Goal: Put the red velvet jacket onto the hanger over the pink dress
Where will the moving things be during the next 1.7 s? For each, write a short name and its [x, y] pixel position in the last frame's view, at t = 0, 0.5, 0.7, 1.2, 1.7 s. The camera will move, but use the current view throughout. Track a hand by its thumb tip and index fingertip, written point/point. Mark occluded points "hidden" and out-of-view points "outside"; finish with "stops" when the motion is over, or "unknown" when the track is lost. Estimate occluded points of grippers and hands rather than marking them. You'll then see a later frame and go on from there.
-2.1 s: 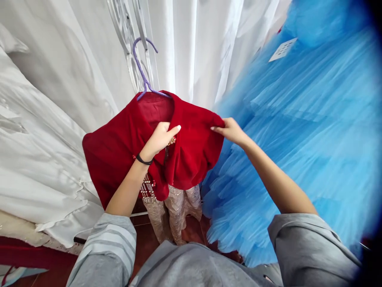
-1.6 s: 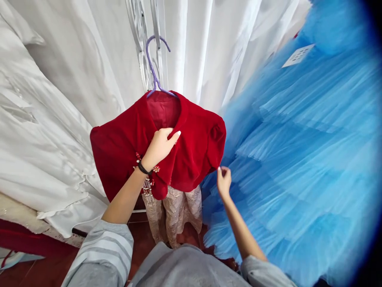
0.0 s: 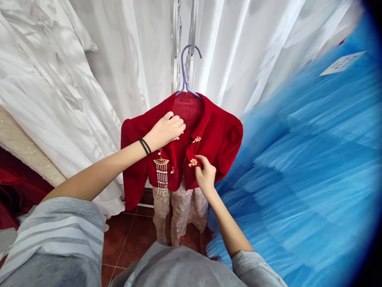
left hand: [180, 131]/[181, 131] [189, 122]/[193, 118] [179, 137]/[181, 128] [184, 150]/[177, 147] [168, 140]/[165, 143]
right hand: [199, 165]/[195, 157] [151, 163]/[153, 148] [152, 179]/[148, 167] [218, 180]/[212, 181] [217, 186]/[219, 187]

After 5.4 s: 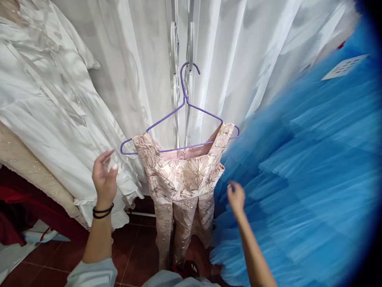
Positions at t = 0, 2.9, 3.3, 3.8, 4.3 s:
pink brocade dress: [182, 187] [176, 244] [166, 211] [167, 199] [188, 187]
left hand: [119, 165]/[113, 152] [156, 228]/[158, 228] [120, 186]/[117, 180] [140, 140]/[138, 136] [138, 133]/[134, 130]
right hand: [230, 177]/[229, 173] [198, 231]/[199, 232] [203, 182]/[199, 179] [211, 171]/[215, 158] [239, 140]/[237, 131]

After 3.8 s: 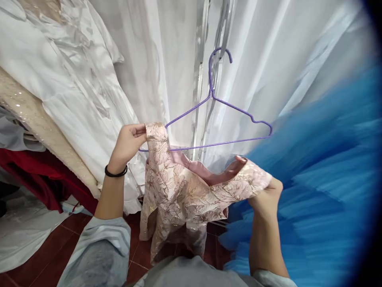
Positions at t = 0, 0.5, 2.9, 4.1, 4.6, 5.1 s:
red velvet jacket: hidden hidden hidden [217, 189] [156, 232] [117, 169]
pink brocade dress: [182, 199] [204, 189] [199, 183] stops
right hand: [234, 176]/[240, 162] [272, 143]/[269, 132] [203, 227]/[195, 204] [263, 133]/[260, 138] [153, 199]/[156, 193] [133, 119]/[135, 110]

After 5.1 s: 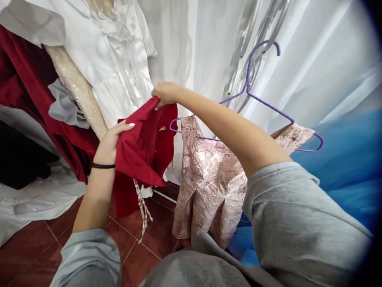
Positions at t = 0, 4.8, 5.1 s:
red velvet jacket: [145, 150] [226, 148] [227, 152]
right hand: [162, 108]/[165, 100] [290, 173]/[291, 193] [273, 173]/[279, 187]

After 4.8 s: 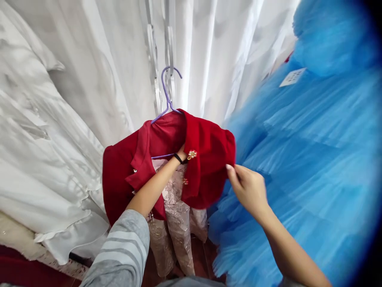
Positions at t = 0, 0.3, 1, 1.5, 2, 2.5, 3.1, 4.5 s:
red velvet jacket: [173, 158] [175, 160] [175, 159] [175, 160] [174, 158] [177, 164] [177, 165] [182, 165]
right hand: [220, 164]/[226, 178] [212, 167]/[219, 176] [210, 115]/[206, 102] [198, 120]/[194, 113] [203, 101]/[193, 100] [201, 115]/[195, 112] [189, 120]/[184, 116] [149, 190]/[145, 175]

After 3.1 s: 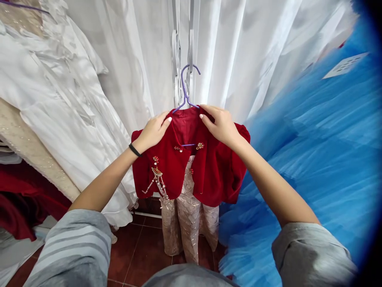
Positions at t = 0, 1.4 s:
left hand: [169, 116]/[171, 118] [188, 148]/[188, 134]
right hand: [203, 115]/[200, 112] [162, 175]/[161, 163]

